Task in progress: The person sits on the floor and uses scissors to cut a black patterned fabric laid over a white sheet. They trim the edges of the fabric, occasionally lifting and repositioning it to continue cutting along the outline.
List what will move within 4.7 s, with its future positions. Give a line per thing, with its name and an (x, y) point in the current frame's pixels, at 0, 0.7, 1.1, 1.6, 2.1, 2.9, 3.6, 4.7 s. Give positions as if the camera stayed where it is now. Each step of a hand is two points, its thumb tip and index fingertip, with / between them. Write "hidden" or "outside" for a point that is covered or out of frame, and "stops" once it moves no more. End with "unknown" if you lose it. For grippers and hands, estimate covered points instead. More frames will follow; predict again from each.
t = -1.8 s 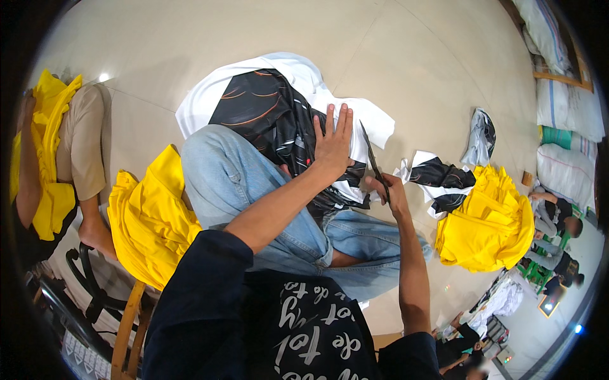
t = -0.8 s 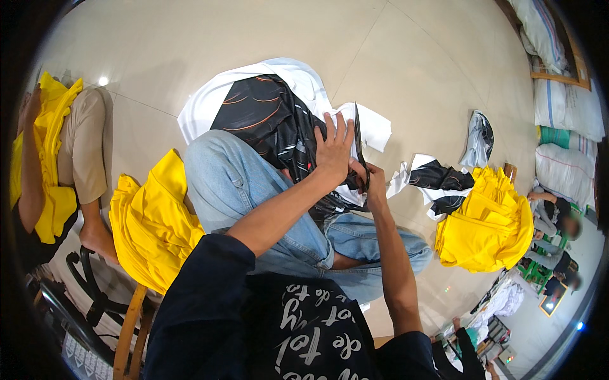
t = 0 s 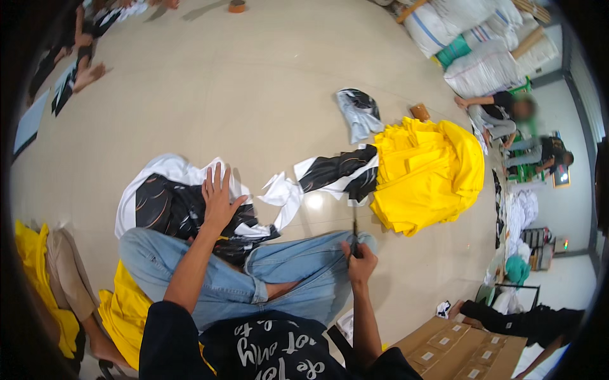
black scissors: (356, 234) (362, 288) (372, 296) (372, 296) (372, 296) (372, 296) (372, 296) (361, 286)
large black patterned fabric panel with white border: (183, 204) (198, 205) (198, 205) (193, 211) (203, 211) (294, 188) (224, 134) (176, 174)
long white fabric scrap: (283, 195) (280, 220) (331, 246) (395, 278) (397, 284) stops
left hand: (249, 199)/(230, 168) (273, 221)/(273, 212) (316, 245)/(311, 228) (259, 246)/(259, 238) (266, 248)/(248, 236) (164, 142)/(171, 125) (168, 213)/(165, 202) unknown
right hand: (346, 244)/(353, 255) (349, 291)/(355, 296) (326, 248)/(329, 237) (378, 263)/(388, 258) (262, 197)/(273, 194) (382, 126)/(381, 101) (301, 184)/(299, 174) (348, 284)/(355, 287)

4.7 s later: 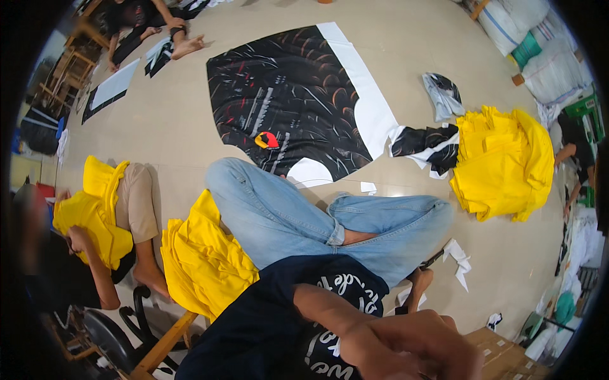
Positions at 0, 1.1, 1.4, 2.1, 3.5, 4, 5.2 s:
black scissors: (430, 261) (483, 293) (510, 249) (422, 168) (377, 170) (378, 172) (371, 167)
small white fabric scrap: (368, 188) (368, 188) (368, 188) (412, 173) hidden hidden hidden
left hand: outside (342, 158)/(338, 137) (320, 174)/(313, 139) (413, 192)/(414, 186) unknown
right hand: (416, 265)/(422, 271) (491, 286)/(485, 272) (507, 262)/(498, 251) (409, 187)/(407, 196) (390, 206)/(400, 208) (392, 208)/(403, 211) (383, 199)/(396, 205)

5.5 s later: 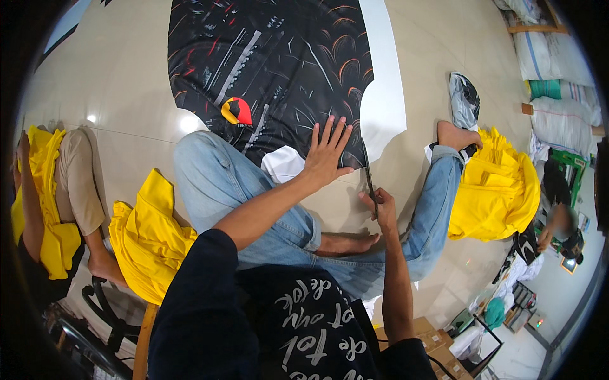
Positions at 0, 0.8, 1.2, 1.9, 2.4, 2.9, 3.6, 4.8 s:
black scissors: (370, 183) (365, 167) (364, 160) (358, 146) (351, 141) (348, 128) (351, 114) (392, 226)
large black patterned fabric panel with white border: (281, 68) (280, 68) (279, 69) (278, 66) (278, 63) (277, 62) (277, 60) (300, 86)
left hand: (352, 171)/(349, 127) (352, 172)/(349, 127) (347, 182)/(348, 140) (326, 222)/(336, 187) (321, 232)/(335, 198) (318, 225)/(333, 203) (320, 229)/(336, 200) (329, 212)/(333, 194)
right hand: (362, 194)/(372, 203) (357, 177)/(366, 189) (354, 167)/(363, 180) (345, 151)/(353, 166) (339, 134)/(342, 153) (338, 119)/(338, 139) (344, 101)/(339, 116) (401, 228)/(380, 233)

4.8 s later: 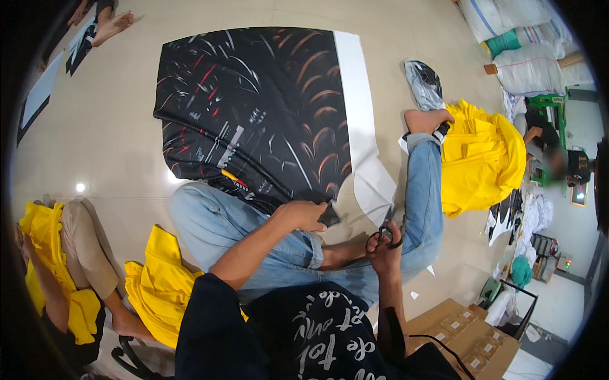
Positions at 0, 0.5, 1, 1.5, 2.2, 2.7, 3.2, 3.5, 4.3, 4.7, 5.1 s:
black scissors: (386, 223) (362, 234) (359, 240) (358, 210) (357, 210) (354, 204) (354, 195) (353, 190) (351, 170) (350, 160) (348, 147)
large black patterned fabric panel with white border: (266, 119) (275, 130) (264, 131) stops
left hand: (323, 227)/(323, 209) (331, 138)/(326, 115) (249, 83)/(222, 61) (332, 199)/(334, 184) (327, 211)/(340, 187) (320, 218)/(340, 190) (321, 219)/(340, 191) (322, 219)/(341, 190) (325, 217)/(341, 191) stops
right hand: (395, 222)/(377, 233) (360, 244)/(359, 260) (355, 252)/(357, 262) (353, 224)/(363, 236) (350, 222)/(362, 234) (347, 217)/(359, 228) (346, 209)/(356, 220) (346, 203)/(356, 214) (343, 181)/(353, 193) (342, 169)/(352, 181) (340, 158)/(350, 169)

